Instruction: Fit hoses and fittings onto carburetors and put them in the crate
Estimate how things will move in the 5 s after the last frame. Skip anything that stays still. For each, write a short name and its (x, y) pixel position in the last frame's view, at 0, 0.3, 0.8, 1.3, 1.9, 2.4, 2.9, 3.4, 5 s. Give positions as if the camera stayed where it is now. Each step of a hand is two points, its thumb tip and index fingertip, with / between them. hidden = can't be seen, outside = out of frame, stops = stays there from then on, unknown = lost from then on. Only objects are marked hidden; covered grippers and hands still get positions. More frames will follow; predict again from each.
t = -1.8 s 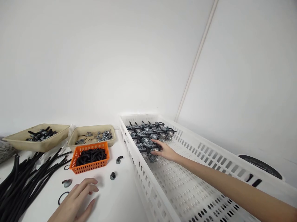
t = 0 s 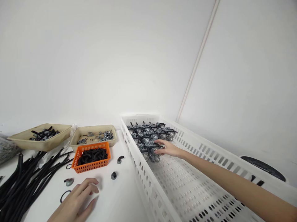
right hand: (154, 151)/(152, 142) (155, 152)/(152, 142) (153, 151)/(152, 142) (153, 152)/(152, 142) (153, 153)/(152, 142) (154, 155)/(152, 140) (162, 139)/(160, 136) (157, 144)/(156, 139) (156, 133)/(157, 138)

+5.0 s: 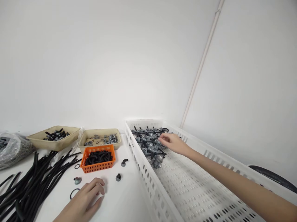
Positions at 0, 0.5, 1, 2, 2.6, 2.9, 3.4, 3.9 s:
metal elbow fitting with black tip: (118, 178) (118, 178) (117, 178) (98, 171) (99, 173) (99, 173) (98, 173) (97, 174)
left hand: (99, 196)/(102, 198) (100, 193)/(105, 190) (117, 181)/(122, 175) (96, 167)/(97, 170) (92, 172)/(98, 173) (95, 171)/(97, 173) (91, 174)/(94, 175) (88, 173)/(85, 171)

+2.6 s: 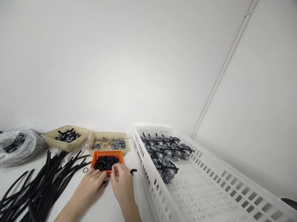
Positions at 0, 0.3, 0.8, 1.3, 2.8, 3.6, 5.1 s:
metal elbow fitting with black tip: (106, 183) (105, 183) (105, 184) (104, 184) (98, 183) stops
metal elbow fitting: (132, 173) (132, 173) (132, 173) (132, 173) (122, 167) (126, 167) (99, 176)
left hand: (99, 181)/(105, 182) (101, 179)/(104, 182) (97, 183)/(100, 185) (95, 182)/(92, 180) (93, 186)/(91, 180) (96, 181)/(93, 180) (99, 180)/(102, 174)
right hand: (115, 169)/(111, 171) (110, 177)/(105, 178) (106, 188)/(103, 180) (105, 186)/(100, 181) (123, 172)/(118, 163) (125, 165)/(121, 162) (100, 173)/(99, 187)

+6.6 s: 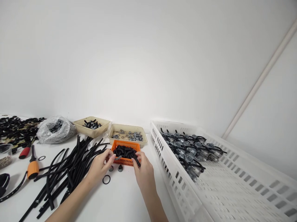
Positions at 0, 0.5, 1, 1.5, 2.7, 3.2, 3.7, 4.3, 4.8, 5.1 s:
metal elbow fitting: (113, 155) (116, 160) (118, 163) (121, 167) (123, 168) (124, 169) (124, 169) (121, 166) stops
short black rubber hose: (137, 161) (135, 158) (129, 158) (126, 162) hidden hidden hidden (118, 164) stops
left hand: (115, 155)/(112, 161) (119, 162)/(116, 159) (119, 164)/(116, 164) (122, 171)/(118, 164) (119, 168)/(119, 170) (116, 170)/(118, 166) (117, 169)/(119, 168) (117, 166)/(120, 162) stops
right hand: (135, 158)/(135, 157) (137, 160)/(133, 154) (131, 161)/(127, 155) (129, 161)/(124, 159) (128, 170)/(122, 169) (128, 170)/(122, 168) (129, 170)/(122, 167) (128, 168)/(122, 167) stops

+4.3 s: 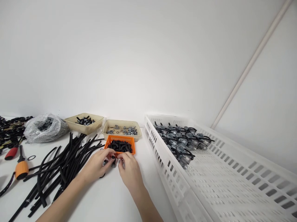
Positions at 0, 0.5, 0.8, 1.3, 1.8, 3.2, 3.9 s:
short black rubber hose: (113, 157) (113, 158) (113, 158) (113, 159) (113, 168) (114, 169) (118, 154)
right hand: (122, 161)/(117, 159) (122, 160)/(117, 159) (122, 160)/(117, 159) (122, 160)/(117, 159) (122, 160)/(116, 159) (125, 158)/(120, 158) (120, 157)/(117, 152)

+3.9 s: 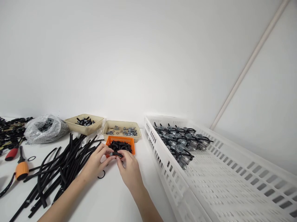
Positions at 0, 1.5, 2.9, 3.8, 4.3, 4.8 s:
metal elbow fitting: (122, 159) hidden (117, 163) stops
short black rubber hose: (117, 154) hidden (122, 160) stops
left hand: (112, 156)/(113, 153) (112, 157)/(114, 156) (112, 159)/(113, 160) (110, 163)/(114, 163) (111, 163)/(115, 160) (111, 162)/(116, 159)
right hand: (120, 158)/(117, 153) (119, 157)/(114, 156) (123, 161)/(120, 161) stops

